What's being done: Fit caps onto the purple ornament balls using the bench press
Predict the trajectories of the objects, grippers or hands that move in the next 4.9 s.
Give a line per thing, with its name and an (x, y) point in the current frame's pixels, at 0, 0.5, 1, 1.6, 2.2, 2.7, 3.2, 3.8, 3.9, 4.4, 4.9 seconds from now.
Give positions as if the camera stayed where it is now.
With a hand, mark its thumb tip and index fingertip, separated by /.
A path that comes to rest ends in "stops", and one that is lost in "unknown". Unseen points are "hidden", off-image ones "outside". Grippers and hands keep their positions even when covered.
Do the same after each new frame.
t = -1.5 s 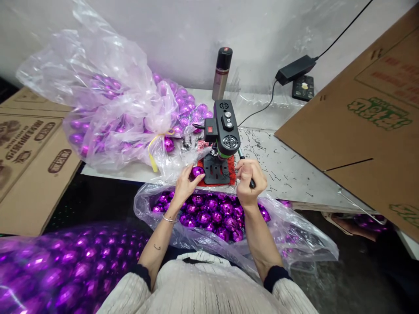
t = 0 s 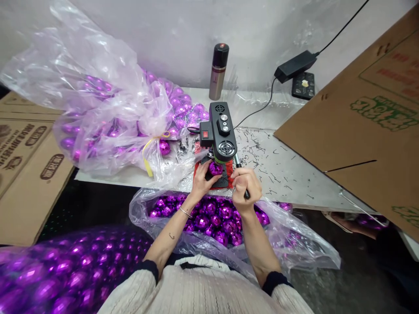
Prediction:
purple ornament ball: (164, 147) (164, 147) (164, 147) (164, 147) (164, 147) (191, 167) (207, 173) (211, 168) (213, 168) (216, 169) (216, 169)
left hand: (221, 175)/(213, 160) (221, 176)/(213, 161) (221, 174)/(213, 161) (185, 175)/(185, 162) (176, 146)/(172, 139) (184, 166)/(188, 161) (210, 178)/(205, 164) (217, 175)/(210, 159) (218, 175)/(213, 159) (221, 177)/(215, 160) (221, 178)/(215, 161)
right hand: (238, 178)/(230, 186) (236, 186)/(228, 188) (235, 184)/(228, 188) (241, 177)/(231, 186) (240, 177)/(230, 187) (241, 175)/(231, 185) (238, 176)/(231, 186) (239, 176)/(230, 185) (239, 176)/(231, 185) (237, 180)/(229, 187) (237, 185)/(228, 189)

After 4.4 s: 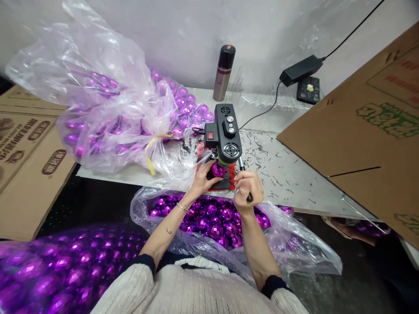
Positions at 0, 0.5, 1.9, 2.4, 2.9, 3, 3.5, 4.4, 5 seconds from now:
purple ornament ball: hidden hidden hidden hidden (184, 159) (184, 168) (201, 177) (215, 168) (217, 170)
left hand: (223, 178)/(217, 161) (223, 180)/(217, 162) (201, 186)/(206, 180) (187, 135)/(179, 124) (183, 154)/(180, 151) (176, 160)/(186, 162) (203, 175)/(200, 167) (223, 176)/(214, 159) (223, 177)/(214, 162)

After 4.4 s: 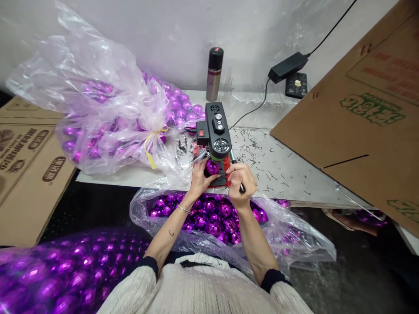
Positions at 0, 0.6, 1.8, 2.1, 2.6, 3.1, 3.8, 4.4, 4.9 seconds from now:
black press lever handle: (239, 179) (236, 182) (242, 178) (240, 178) (240, 180) (239, 179) (239, 180) (245, 172) (244, 174)
purple ornament ball: (212, 167) (214, 169) (211, 188) hidden hidden hidden hidden hidden hidden
purple ornament ball: hidden hidden hidden hidden hidden (181, 158) (199, 179) (202, 165) (210, 165)
left hand: (220, 174)/(210, 158) (220, 174)/(211, 161) (217, 199)/(211, 178) (196, 182)/(196, 169) (160, 138)/(159, 129) (175, 152)/(183, 154) (193, 174)/(199, 174) (204, 166)/(198, 159) (217, 172)/(207, 159)
right hand: (234, 172)/(226, 182) (232, 179)/(225, 185) (239, 168)/(230, 179) (236, 173)/(228, 183) (235, 174)/(227, 183) (235, 173)/(227, 183) (236, 173)/(227, 183) (241, 160)/(231, 175) (239, 164)/(231, 177)

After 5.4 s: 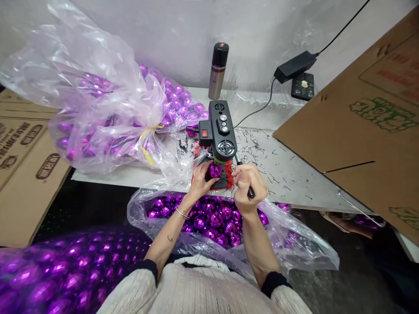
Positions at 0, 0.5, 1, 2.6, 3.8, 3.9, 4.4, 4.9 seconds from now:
black press lever handle: (247, 181) (242, 185) (239, 186) (244, 183) (245, 183) (245, 184) (238, 186) (248, 179)
purple ornament ball: (192, 131) (192, 131) (192, 131) (188, 136) (214, 169) (215, 168) (215, 169) (214, 173)
left hand: (220, 177)/(212, 161) (221, 176)/(213, 162) (222, 176)/(213, 163) (194, 134)/(193, 132) (220, 176)/(213, 160) (220, 176)/(213, 161) (220, 177)/(213, 161) (218, 183)/(213, 167)
right hand: (240, 173)/(231, 185) (236, 181)/(228, 188) (236, 187)/(227, 189) (240, 174)/(231, 187) (239, 174)/(231, 185) (238, 176)/(230, 186) (236, 186)/(226, 188) (243, 172)/(234, 183)

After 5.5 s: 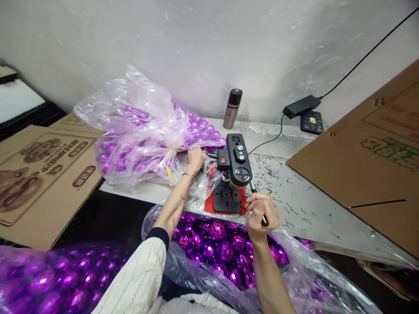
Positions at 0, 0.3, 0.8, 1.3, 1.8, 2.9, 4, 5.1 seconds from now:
purple ornament ball: hidden hidden (207, 174) (218, 193) (224, 189) (224, 188) (228, 192) (206, 224)
right hand: (255, 201)/(246, 211) (254, 202)/(246, 212) (258, 195)/(248, 207) (257, 197)/(248, 208) (257, 198)/(248, 209) (256, 198)/(247, 208) (251, 210)/(242, 212) (255, 203)/(246, 212)

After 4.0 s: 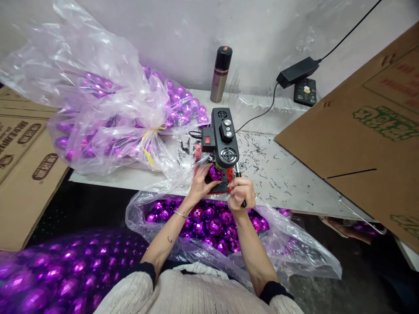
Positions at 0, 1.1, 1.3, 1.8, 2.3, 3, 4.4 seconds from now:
purple ornament ball: (215, 173) (194, 206) hidden hidden hidden hidden hidden
purple ornament ball: hidden hidden hidden hidden (176, 131) (206, 169) (215, 173)
left hand: (221, 181)/(214, 164) (196, 210)/(196, 196) (185, 215)/(188, 205) (167, 139)/(170, 136) (182, 134)/(178, 128) (213, 175)/(205, 161) (220, 180)/(213, 165)
right hand: (237, 191)/(228, 194) (241, 185)/(232, 194) (241, 186)/(232, 193) (241, 187)/(232, 194) (241, 187)/(230, 194) (242, 182)/(233, 191) (233, 191)/(225, 194)

